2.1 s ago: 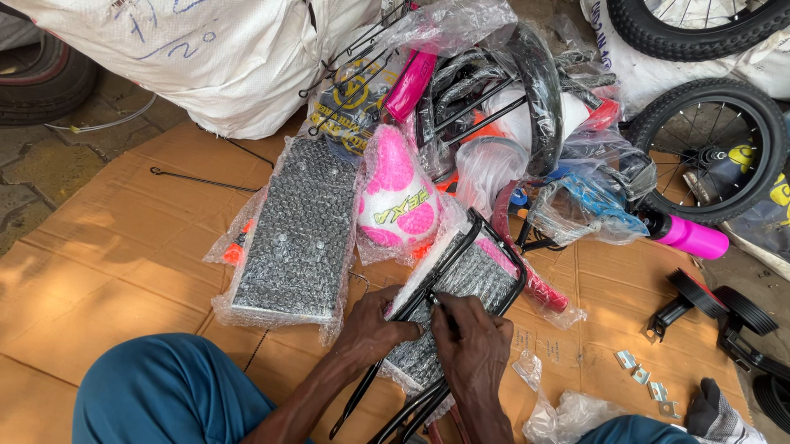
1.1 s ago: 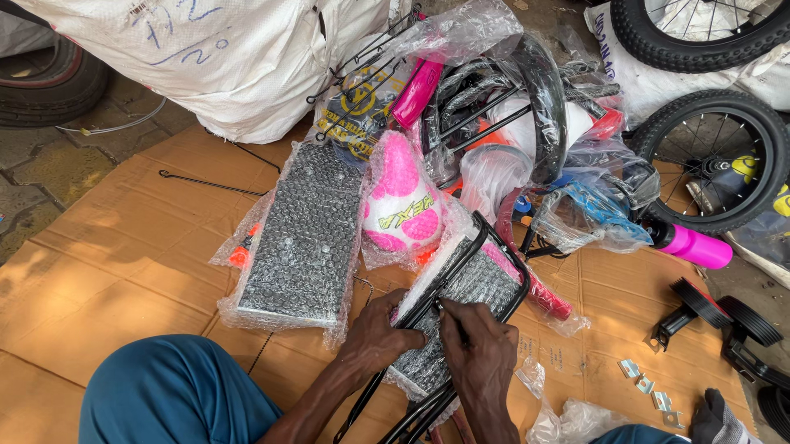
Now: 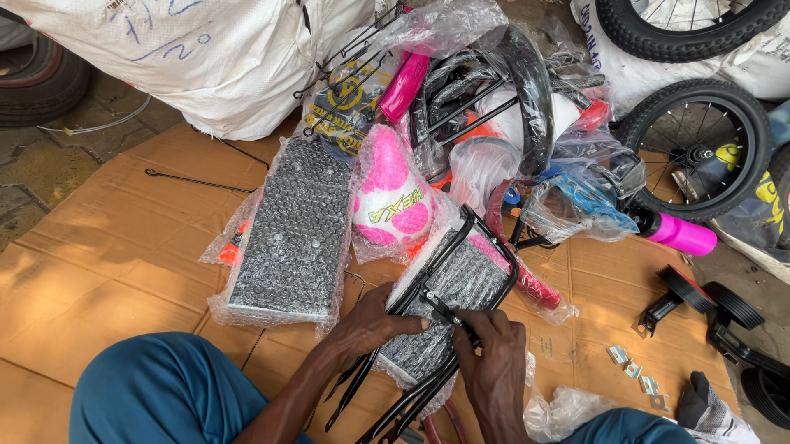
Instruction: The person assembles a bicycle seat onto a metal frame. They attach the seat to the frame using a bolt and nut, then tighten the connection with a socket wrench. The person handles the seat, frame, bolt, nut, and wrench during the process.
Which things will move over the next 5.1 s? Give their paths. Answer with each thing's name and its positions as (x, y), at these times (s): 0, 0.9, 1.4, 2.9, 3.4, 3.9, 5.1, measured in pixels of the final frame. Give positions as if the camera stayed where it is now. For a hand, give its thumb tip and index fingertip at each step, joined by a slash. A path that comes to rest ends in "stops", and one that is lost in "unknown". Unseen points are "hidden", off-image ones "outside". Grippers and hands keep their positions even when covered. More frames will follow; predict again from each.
black metal carrier frame with bubble-wrapped pink and white seat and backrest: (442, 306) (441, 308) (449, 281) (167, 309) hidden hidden (400, 341)
Y-shaped metal socket wrench: hidden hidden hidden outside outside (602, 379) (277, 386)
left hand: (425, 331)/(415, 296) (419, 332)/(415, 297) (409, 306)/(404, 283) (202, 337)/(183, 303) unknown
right hand: (457, 335)/(462, 319) (460, 333)/(472, 317) (453, 365)/(498, 298) (332, 379)/(323, 349) (537, 315)/(532, 308) (561, 319)/(563, 313) (436, 358)/(431, 345)

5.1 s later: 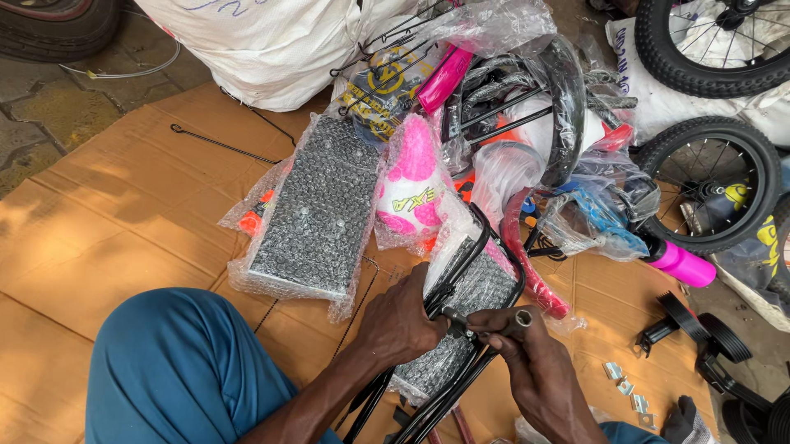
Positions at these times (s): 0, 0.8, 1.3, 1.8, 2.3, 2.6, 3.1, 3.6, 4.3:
black metal carrier frame with bubble-wrapped pink and white seat and backrest: (457, 321) (462, 314) (462, 315) (466, 314) (466, 311) (471, 313) stops
Y-shaped metal socket wrench: (500, 324) (491, 338) (518, 316) (486, 319) (477, 329) (497, 321) (487, 324) (464, 328) (463, 334)
left hand: (446, 320)/(423, 273) (460, 322)/(430, 263) (460, 323)/(433, 268) (459, 323)/(435, 269) (460, 324)/(437, 264) (479, 333)/(474, 266) (466, 328)/(487, 292) (456, 323)/(469, 316) (455, 320)/(469, 313)
right hand: (496, 340)/(493, 328) (505, 338)/(497, 323) (530, 323)/(556, 276) (516, 334)/(517, 312) (517, 342)/(501, 316) (513, 325)/(540, 296) (491, 320)/(512, 349) (488, 331)/(515, 327) (487, 318)/(508, 345)

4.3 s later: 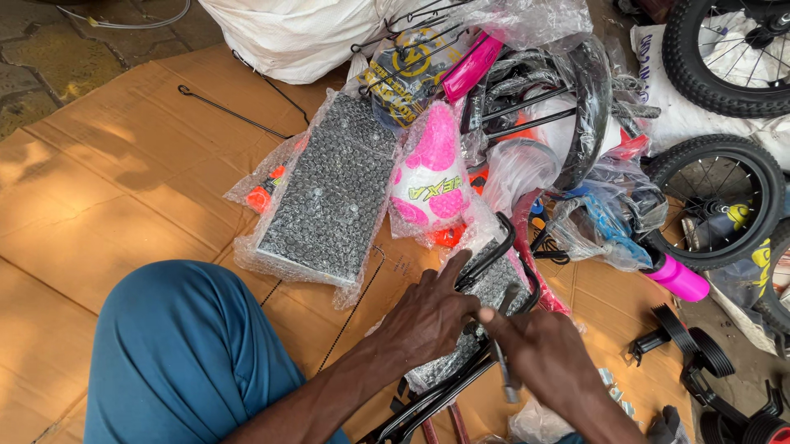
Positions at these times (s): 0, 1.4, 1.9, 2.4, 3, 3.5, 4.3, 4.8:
Y-shaped metal socket wrench: (497, 335) (536, 349) (522, 362) (511, 348) (526, 348) (530, 354) (527, 343) (511, 331)
left hand: (455, 321)/(470, 314) (449, 321)/(491, 267) (458, 320)/(470, 248) (461, 321)/(470, 252) (458, 315)/(441, 257) (464, 325)/(446, 255) (479, 351)/(482, 296) (475, 332)/(478, 331)
right hand: (487, 320)/(505, 348) (538, 355)/(542, 345) (551, 378)/(526, 349) (534, 368)/(527, 331) (539, 382)/(524, 330) (539, 340)/(530, 378) (527, 324)/(519, 366) (516, 374)/(533, 329)

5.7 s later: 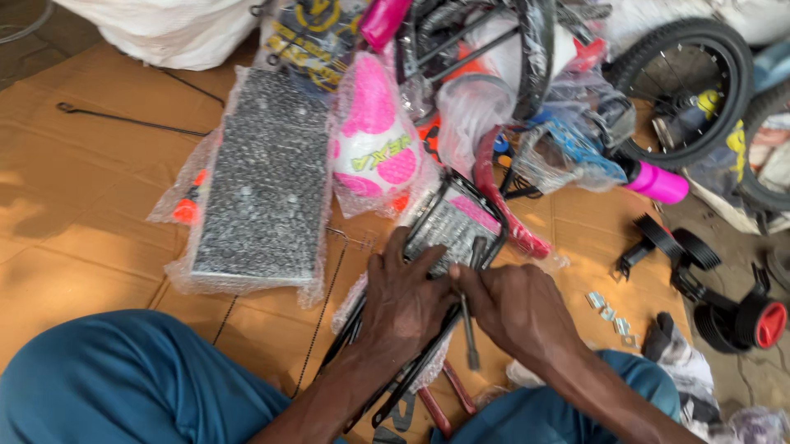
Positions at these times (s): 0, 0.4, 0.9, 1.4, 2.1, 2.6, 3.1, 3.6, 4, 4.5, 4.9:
black metal carrier frame with bubble-wrapped pink and white seat and backrest: (426, 277) (426, 278) (452, 273) (447, 276) (446, 272) (443, 275) (440, 275) (433, 282) (441, 262) (552, 142) (567, 133)
Y-shaped metal socket wrench: (465, 302) (466, 306) (484, 296) (476, 290) (473, 286) (489, 295) (490, 286) (473, 294) (563, 269) (624, 274) (655, 321)
left hand: (449, 295)/(452, 286) (439, 303)/(445, 283) (464, 301)/(473, 286) (467, 301)/(465, 287) (465, 296)/(474, 287) (464, 296)/(469, 280) (456, 299)/(465, 275) (472, 203)/(430, 183) (490, 178)/(456, 172) (551, 188)/(449, 72) (561, 223)/(497, 115)
right hand: (455, 278)/(488, 308) (483, 327)/(483, 274) (487, 277)/(493, 315) (480, 299)/(500, 306) (477, 292)/(500, 302) (492, 325)/(490, 286) (506, 264)/(489, 295) (484, 283)/(471, 289) (551, 273)/(546, 259) (619, 273)/(624, 252) (645, 326)/(650, 308)

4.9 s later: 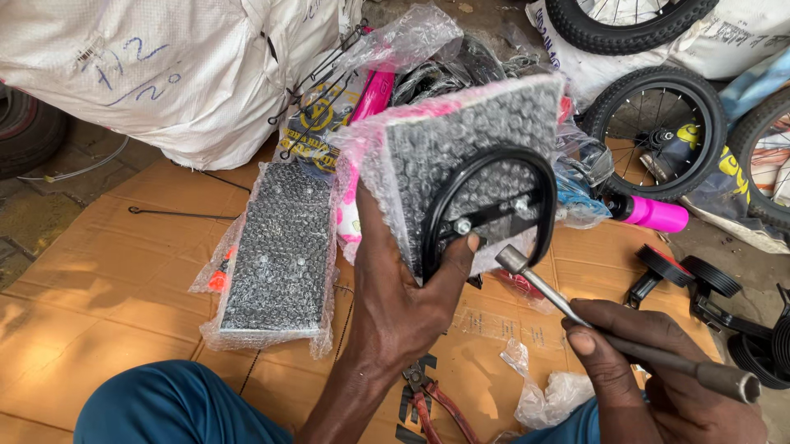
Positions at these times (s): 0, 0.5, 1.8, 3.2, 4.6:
black metal carrier frame with bubble-wrapped pink and white seat and backrest: (463, 179) (486, 271) (505, 295) (480, 264) (464, 280)
Y-shaped metal socket wrench: (590, 327) (564, 387) (557, 405) (533, 400) (542, 353)
left hand: (472, 250)/(410, 173) (513, 326)/(456, 253) (538, 370)/(549, 351) (500, 330)/(517, 308) (487, 343)/(494, 320)
right hand: (581, 333)/(585, 315) (567, 398)/(579, 387) (562, 405)/(586, 385) (555, 398)/(541, 393) (555, 369)/(567, 361)

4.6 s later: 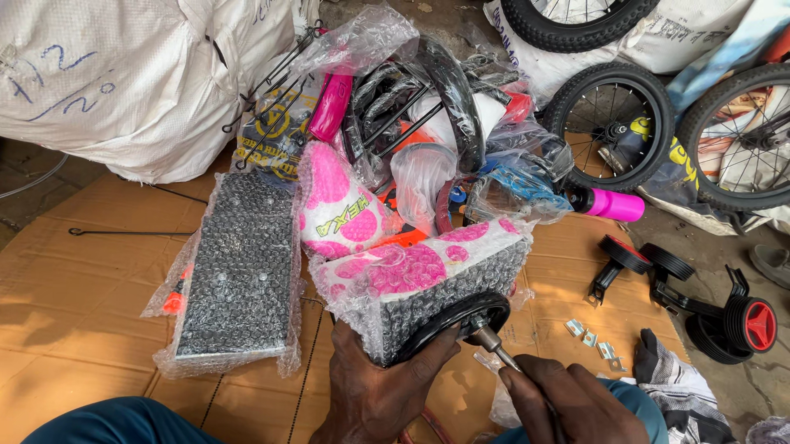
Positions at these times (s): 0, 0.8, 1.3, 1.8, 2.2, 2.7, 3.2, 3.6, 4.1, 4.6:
black metal carrier frame with bubble-wrapped pink and white seat and backrest: (420, 290) (428, 295) (425, 296) (428, 303) (431, 312) (409, 318) (393, 315) (327, 316) (304, 317) (301, 317)
Y-shaped metal socket wrench: (506, 358) (506, 347) (545, 387) (508, 355) (520, 411) (479, 381) (499, 407) (399, 383) (415, 384) (449, 389)
left hand: (447, 354)/(451, 331) (431, 365)/(467, 342) (435, 364)/(473, 337) (436, 373)/(472, 351) (437, 364)/(359, 349) (420, 388)/(395, 352) (395, 411)/(388, 319) (353, 392)/(343, 314) (337, 376)/(300, 317) (337, 388)/(300, 314)
right hand: (519, 375)/(531, 364) (524, 363)/(529, 358) (544, 369)/(521, 367) (529, 369)/(530, 354) (523, 394)/(491, 391) (494, 420)/(497, 377) (486, 407)/(497, 379) (413, 376)/(401, 381) (414, 379)/(387, 389) (402, 394)/(408, 342)

